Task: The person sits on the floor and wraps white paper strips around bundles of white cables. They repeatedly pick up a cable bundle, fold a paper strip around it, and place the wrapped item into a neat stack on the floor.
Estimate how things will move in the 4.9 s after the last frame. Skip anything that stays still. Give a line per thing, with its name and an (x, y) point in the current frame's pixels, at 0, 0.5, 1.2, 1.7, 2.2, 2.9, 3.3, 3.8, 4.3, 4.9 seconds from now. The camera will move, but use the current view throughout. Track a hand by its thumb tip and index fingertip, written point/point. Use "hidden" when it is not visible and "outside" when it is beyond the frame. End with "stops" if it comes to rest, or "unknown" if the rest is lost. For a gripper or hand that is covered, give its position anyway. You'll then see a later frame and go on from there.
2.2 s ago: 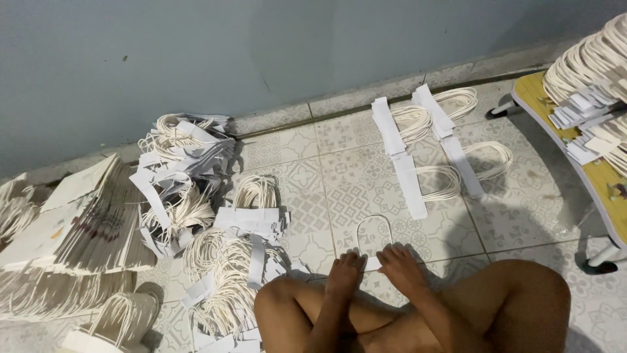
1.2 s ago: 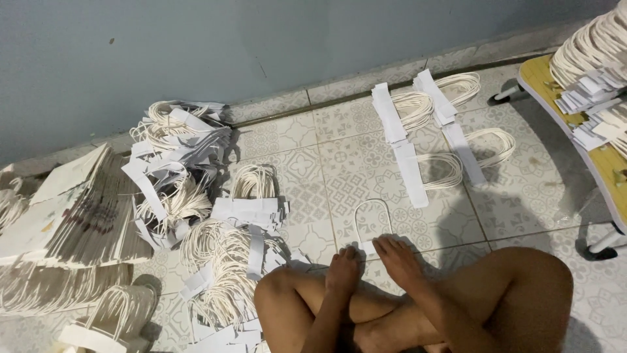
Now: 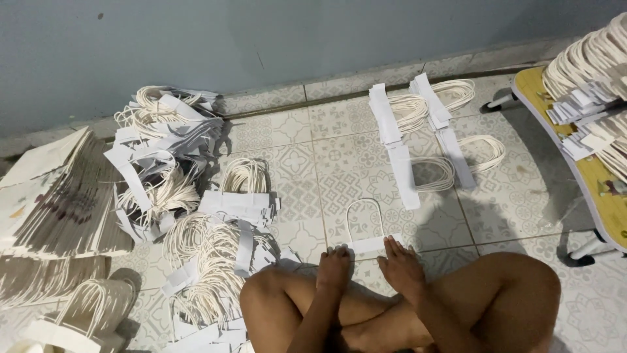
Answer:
right hand: (378, 260)/(386, 238) (379, 256)/(391, 230) (367, 266)/(371, 241) (358, 271)/(350, 246) (355, 275)/(355, 246) (377, 265)/(393, 238) (380, 258)/(400, 236) (369, 266)/(379, 237) (359, 271)/(358, 244) (350, 283)/(352, 251)

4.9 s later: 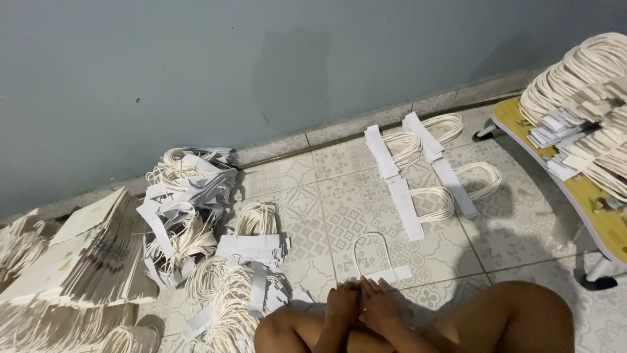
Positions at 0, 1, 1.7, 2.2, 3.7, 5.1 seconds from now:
left hand: (356, 304)/(357, 286) (353, 297)/(355, 289) (354, 300)/(355, 287) (361, 295)/(358, 280) (387, 303)/(382, 281) (387, 302)/(382, 281)
right hand: (360, 318)/(361, 285) (388, 300)/(398, 272) (392, 299)/(399, 271) (392, 300)/(399, 272) (370, 269)/(374, 246) (385, 289)/(386, 266)

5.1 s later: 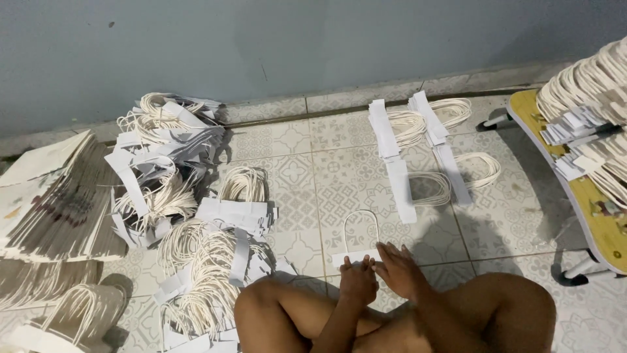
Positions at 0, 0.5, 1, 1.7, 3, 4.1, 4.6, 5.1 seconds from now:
left hand: (375, 282)/(372, 260) (375, 282)/(374, 260) (374, 282)/(372, 259) (374, 282)/(372, 257) (373, 285)/(373, 261) (373, 285)/(372, 258) (372, 283)/(372, 258) (355, 263)/(363, 246)
right hand: (374, 268)/(378, 246) (373, 269)/(377, 248) (367, 253)/(375, 228) (362, 234)/(369, 210) (372, 262)/(379, 237) (364, 237)/(366, 213) (386, 257)/(389, 240) (388, 265)/(386, 248)

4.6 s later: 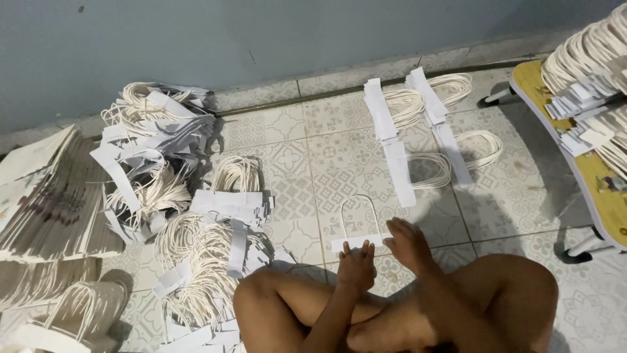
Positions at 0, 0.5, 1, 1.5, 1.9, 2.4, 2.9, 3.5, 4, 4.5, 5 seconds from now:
white cord loop with paper strip: (362, 240) (364, 239) (363, 238) (358, 232) (393, 181) (406, 168) stops
left hand: (371, 268)/(371, 243) (354, 249)/(361, 232) (337, 247)/(341, 235) (334, 235)/(338, 220) (376, 153)/(389, 148) (398, 142)/(414, 140) (403, 142)/(415, 140) (373, 168)/(386, 159) (321, 243)/(323, 229) (244, 263)/(232, 255) (239, 259)/(234, 259)
right hand: (385, 241)/(387, 224) (388, 250)/(385, 233) (388, 246)/(386, 231) (387, 241)/(383, 231) (396, 201)/(406, 198) (405, 185)/(415, 185) (403, 185)/(414, 184) (401, 192)/(414, 187) (382, 216)/(389, 210) (299, 222)/(292, 210) (243, 248)/(230, 240)

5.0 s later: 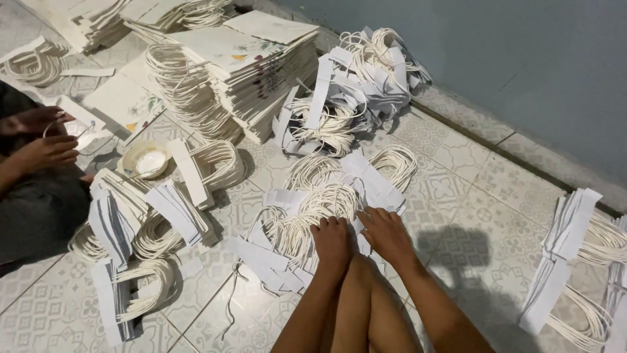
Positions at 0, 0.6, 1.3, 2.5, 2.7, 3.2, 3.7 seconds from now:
white cord loop with paper strip: (357, 222) (364, 224) (473, 302) (459, 310) stops
left hand: (345, 233)/(341, 228) (358, 237)/(353, 216) (452, 303)/(458, 288) (441, 315)/(444, 301) (431, 315)/(439, 298) (433, 319)/(435, 293) (434, 317)/(434, 293)
right hand: (364, 230)/(358, 215) (373, 227)/(370, 215) (471, 312)/(483, 298) (460, 326)/(469, 311) (468, 335)/(467, 309) (468, 336)/(466, 310) (459, 328)/(471, 310)

